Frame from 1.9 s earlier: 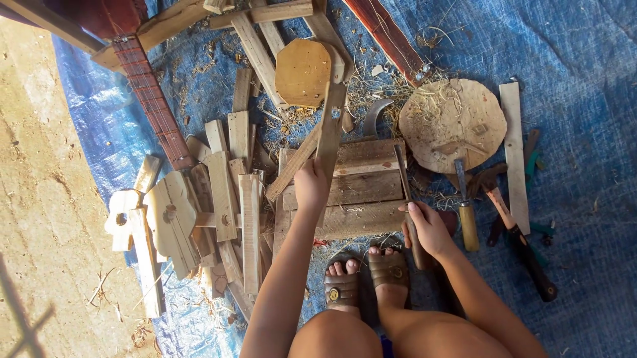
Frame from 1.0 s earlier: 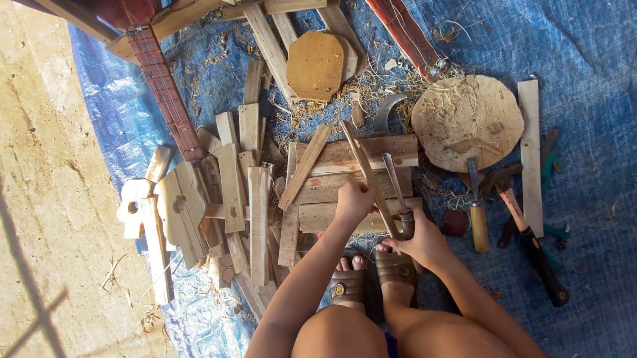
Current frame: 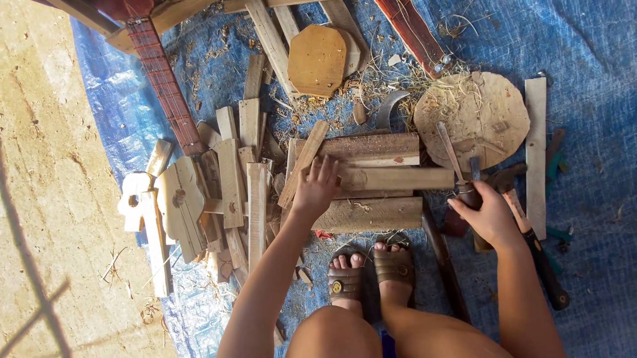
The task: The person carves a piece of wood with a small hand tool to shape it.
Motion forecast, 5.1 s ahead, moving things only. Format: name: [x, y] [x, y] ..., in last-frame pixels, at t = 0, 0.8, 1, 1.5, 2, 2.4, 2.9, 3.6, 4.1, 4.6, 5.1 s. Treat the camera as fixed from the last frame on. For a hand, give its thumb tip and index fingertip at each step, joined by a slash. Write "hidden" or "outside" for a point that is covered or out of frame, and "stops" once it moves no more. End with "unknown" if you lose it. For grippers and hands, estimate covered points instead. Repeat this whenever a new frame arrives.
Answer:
carving chisel with a brown wooden handle: [461, 181] [420, 223] [416, 232] [428, 184] [425, 199] [412, 189] [397, 186] [405, 178] [403, 191] [414, 167] [403, 186]
left hand: [339, 193]/[338, 164] [359, 194]/[348, 163] stops
right hand: [451, 202]/[461, 185] [418, 232]/[409, 206] [417, 223]/[406, 212] [483, 188]/[418, 168] [432, 199]/[434, 178] [434, 188]/[438, 191] [415, 198]/[407, 194] [420, 161]/[415, 169] [418, 190]/[416, 191] [457, 140]/[445, 152] [409, 189]/[418, 187]

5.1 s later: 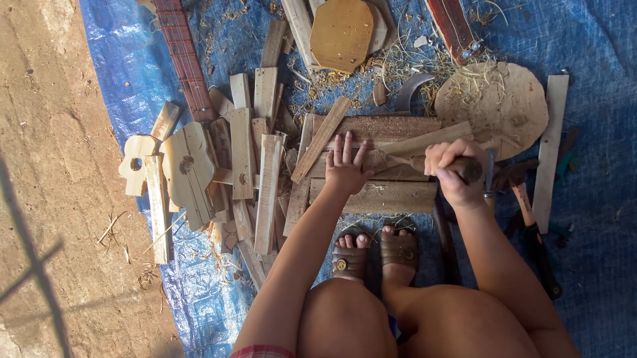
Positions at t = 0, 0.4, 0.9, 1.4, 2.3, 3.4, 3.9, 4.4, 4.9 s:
carving chisel with a brown wooden handle: [433, 164] [444, 151] [426, 163] [436, 157] [446, 156] [430, 162] [450, 159] [441, 162] [440, 169]
right hand: [440, 167]/[447, 166] [488, 126]/[484, 139] [419, 166]/[434, 165] [451, 143]/[465, 149] [477, 137]/[491, 147] [437, 157]/[451, 159] [496, 142]/[495, 148] [466, 154]/[478, 150] [473, 165]/[484, 164]

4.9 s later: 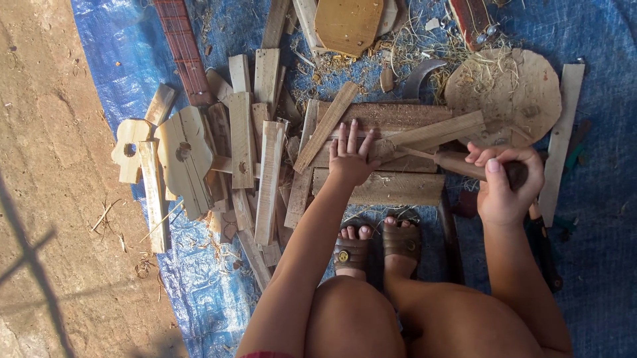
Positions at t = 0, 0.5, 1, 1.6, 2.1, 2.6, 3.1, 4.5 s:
flat wooden strip with a circle mark: [408, 142] [408, 142] [409, 142] [409, 142] [411, 141] [409, 132] [410, 130] [408, 126]
carving chisel with a brown wooden handle: [454, 163] [452, 163] [442, 163] [454, 161] [447, 163] [449, 166] [444, 181] [441, 181]
right hand: [490, 159]/[501, 159] [484, 163]/[491, 165] [463, 154]/[470, 162] [476, 162]/[493, 146] [474, 168]/[478, 153] [474, 176]/[482, 168] [434, 192]/[457, 203] [426, 196]/[452, 203]

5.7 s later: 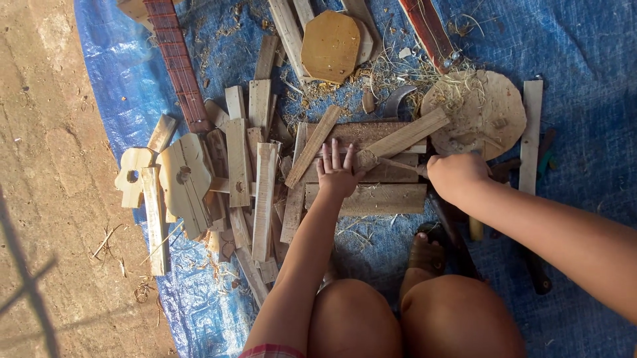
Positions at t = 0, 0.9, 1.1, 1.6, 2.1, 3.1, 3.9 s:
flat wooden strip with a circle mark: [388, 146] [388, 146] [381, 137] [387, 158] stops
carving chisel with a brown wooden handle: [426, 171] [417, 184] [410, 178] [413, 181] [410, 177] [419, 177] [420, 182]
right hand: [441, 172]/[449, 162] [409, 192]/[432, 193] [398, 190]/[424, 199] [437, 192]/[438, 181] [433, 182]/[436, 181] [435, 183]/[447, 169] [438, 188]/[445, 178]

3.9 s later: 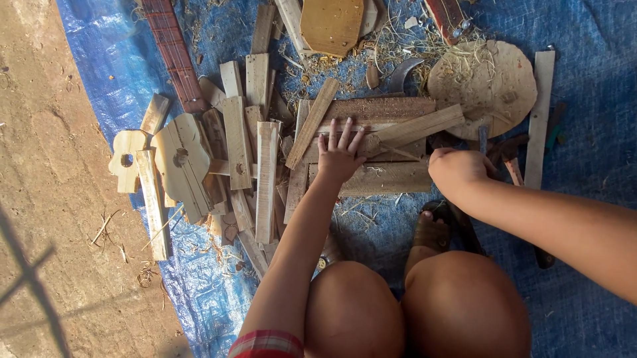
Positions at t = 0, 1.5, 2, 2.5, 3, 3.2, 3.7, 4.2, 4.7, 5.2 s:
carving chisel with a brown wooden handle: [428, 161] [424, 170] [427, 154] [417, 169] [429, 163] [418, 169] [417, 169] [418, 161] [414, 169] [413, 170]
right hand: [446, 167]/[453, 156] [415, 182]/[440, 189] [442, 167]/[456, 146] [403, 183]/[432, 191] [438, 171]/[455, 170] [407, 189]/[434, 194] [427, 184]/[444, 179] [446, 169]/[448, 160] [409, 184]/[431, 190] [398, 181]/[425, 190]

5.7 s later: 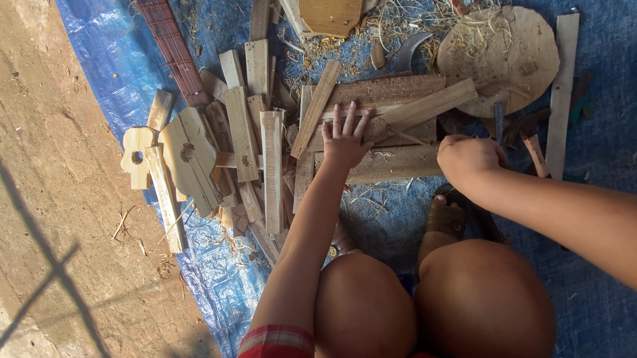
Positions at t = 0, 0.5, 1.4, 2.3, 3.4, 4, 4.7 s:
flat wooden strip with a circle mark: [403, 117] [382, 94] [398, 127] stops
carving chisel with a brown wooden handle: [435, 148] [418, 142] [448, 156] [418, 164] [429, 143] [425, 151] [422, 162]
right hand: [457, 157]/[464, 144] [402, 160]/[430, 163] [454, 168]/[472, 160] [427, 176]/[446, 157] [431, 151]/[452, 153] [438, 154]/[441, 142] [410, 163]/[435, 186]

